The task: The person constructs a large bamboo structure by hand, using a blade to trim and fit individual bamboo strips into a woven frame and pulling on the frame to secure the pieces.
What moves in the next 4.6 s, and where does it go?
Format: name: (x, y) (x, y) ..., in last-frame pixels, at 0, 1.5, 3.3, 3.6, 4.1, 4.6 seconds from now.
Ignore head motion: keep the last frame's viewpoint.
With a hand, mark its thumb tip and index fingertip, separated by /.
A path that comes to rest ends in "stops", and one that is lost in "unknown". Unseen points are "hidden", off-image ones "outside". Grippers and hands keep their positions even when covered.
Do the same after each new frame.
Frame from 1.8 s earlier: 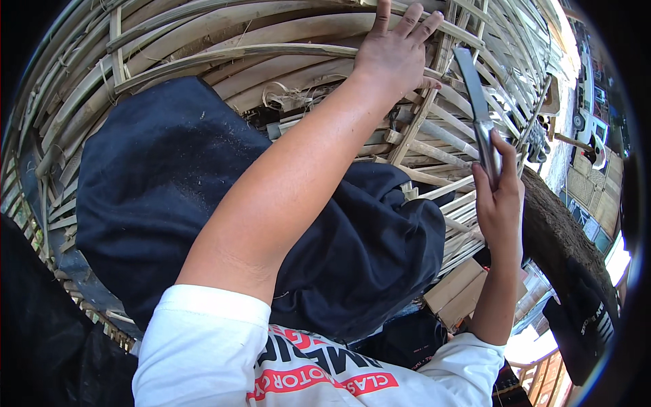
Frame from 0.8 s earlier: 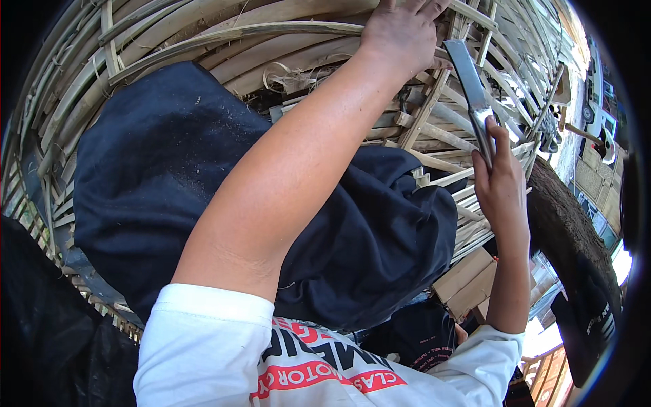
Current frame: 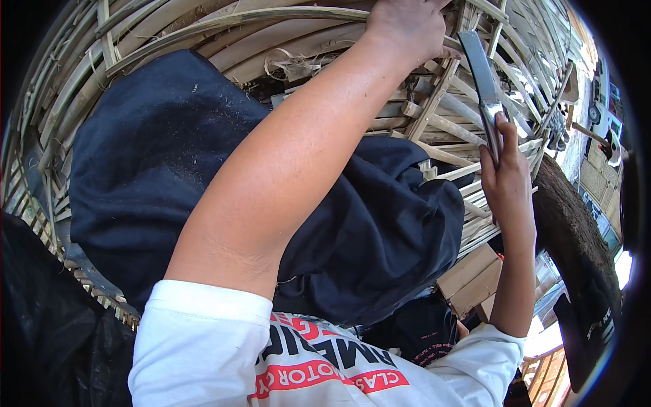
metal-handled machete blade: (489, 103) (504, 109) (495, 101) (507, 111) (530, 93) (536, 117)
right hand: (488, 145)/(496, 116) (507, 152)/(517, 124) (491, 140)/(501, 117) (507, 151)/(517, 124) (502, 142)/(513, 113) (519, 161)/(540, 137)

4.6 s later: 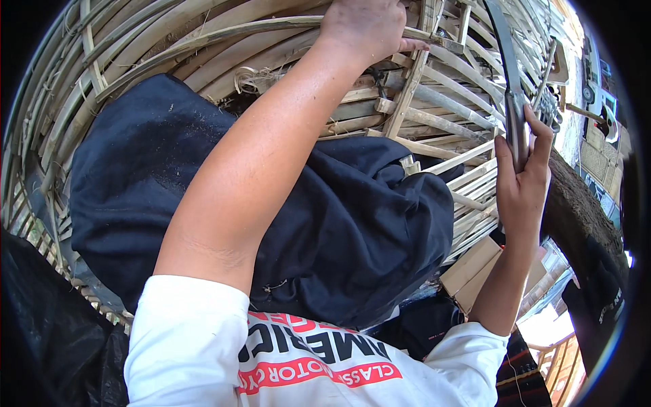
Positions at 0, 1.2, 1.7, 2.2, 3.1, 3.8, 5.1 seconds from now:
metal-handled machete blade: (514, 90) (429, 247) (431, 243) (429, 245) (438, 241) stops
left hand: (415, 44)/(389, 9) (133, 297)/(123, 306) (120, 303)/(119, 319) (245, 277)/(216, 280) (284, 127)/(276, 87) (302, 147)/(294, 110) (280, 116)/(266, 81)
right hand: (502, 139)/(521, 110) (413, 253)/(425, 238) (411, 254)/(424, 239) (406, 255)/(417, 244) (413, 251)/(423, 241) (414, 251)/(423, 241) (414, 245)/(423, 235)

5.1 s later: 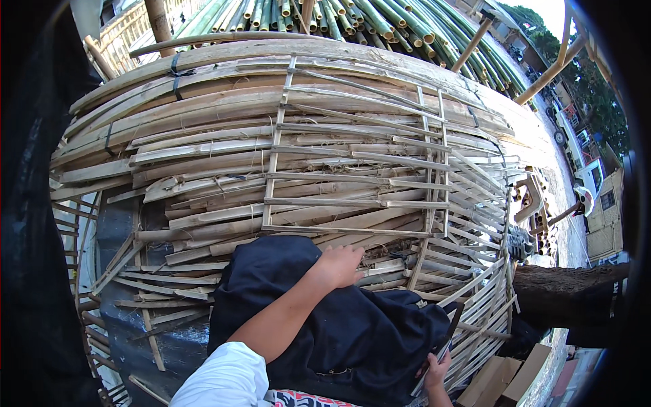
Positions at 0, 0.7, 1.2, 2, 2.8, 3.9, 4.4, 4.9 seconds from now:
metal-handled machete blade: (446, 347) (446, 347) (449, 345) (438, 342) (432, 335) hidden (435, 333) (435, 332)
left hand: (362, 275)/(356, 258) (361, 273)/(356, 256) (362, 273)/(356, 254) (346, 264)/(341, 249) (307, 246)/(306, 239) (302, 228)/(300, 220) stops
right hand: (428, 354)/(434, 349) (431, 354)/(438, 346) (433, 355)/(439, 346) (424, 350)/(428, 349) (417, 344)/(421, 344) unknown

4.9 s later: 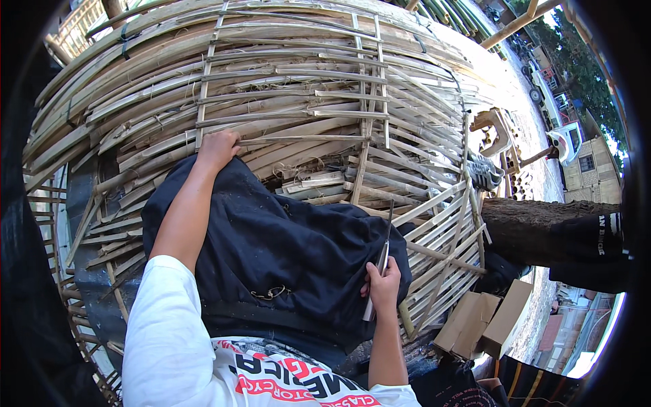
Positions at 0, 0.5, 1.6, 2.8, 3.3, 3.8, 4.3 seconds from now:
metal-handled machete blade: (386, 251) (386, 251) (387, 143) (369, 140) (379, 148) (403, 155) (414, 156)
left hand: (239, 149)/(235, 142) (238, 150)/(237, 141) (200, 147)/(183, 143) (182, 125)/(173, 116) (328, 173)/(322, 162) (337, 168)/(340, 167) (338, 164)/(343, 156)
right hand: (368, 263)/(375, 265) (368, 263)/(375, 265) (364, 158)/(387, 152) (354, 154)/(377, 149) (360, 156)/(381, 150) (376, 157)/(388, 158) (378, 161)/(394, 158)

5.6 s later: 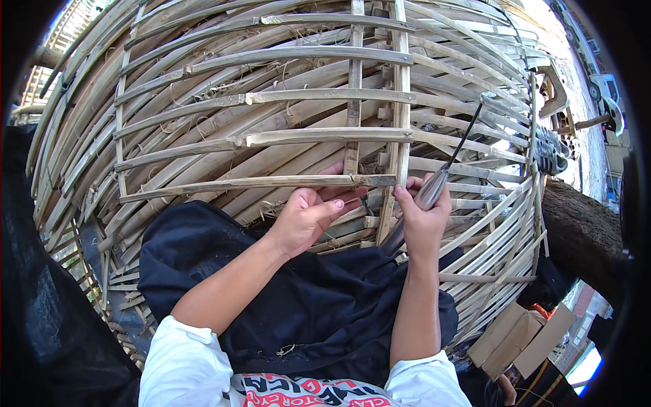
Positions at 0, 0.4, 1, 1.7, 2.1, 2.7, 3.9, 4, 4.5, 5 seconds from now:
metal-handled machete blade: (440, 177) (433, 171) (434, 169) (425, 167) (427, 169) (453, 159) (429, 145) (436, 153) (444, 157) (436, 155)
slatted bamboo lattice frame: (262, 56) (261, 58) (261, 59) (264, 63) (266, 64) (282, 57) (248, 60) (250, 58) stops
left hand: (343, 201)/(348, 164) (340, 191)/(347, 163) (336, 183)/(347, 167) (345, 204)/(350, 170) (340, 189)/(355, 174) (375, 172)/(384, 170) (373, 178)/(361, 151) (370, 183)/(368, 151) (370, 185)/(383, 157) (361, 182)/(379, 142)
right hand: (399, 186)/(420, 179) (396, 182)/(412, 180) (398, 186)/(413, 180) (386, 176)/(402, 173) (387, 180)/(407, 172) (421, 171)/(435, 167) (402, 155)/(415, 149) (409, 160)/(421, 157) (413, 166)/(426, 158) (409, 161)/(423, 156)

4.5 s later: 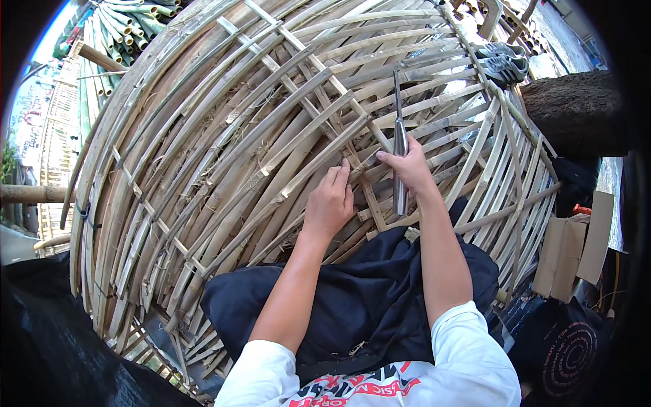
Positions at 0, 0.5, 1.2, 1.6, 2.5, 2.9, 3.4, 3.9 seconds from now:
metal-handled machete blade: (400, 132) (392, 134) (390, 134) (407, 165) (399, 187) (402, 194) (408, 186) (403, 194)
slatted bamboo lattice frame: (224, 137) (222, 135) (223, 129) (232, 123) (236, 131) stops
left hand: (348, 187)/(347, 162) (344, 189)/(339, 152) (350, 184)/(346, 148) (352, 181)/(348, 146) (365, 178)/(361, 147) (371, 178)/(369, 143) stops
right hand: (377, 155)/(388, 141) (372, 153)/(384, 141) (371, 154)/(384, 143) (401, 191)/(414, 173) (413, 217)/(405, 190) (418, 213)/(409, 184) (419, 219)/(413, 188) (420, 222)/(410, 192)

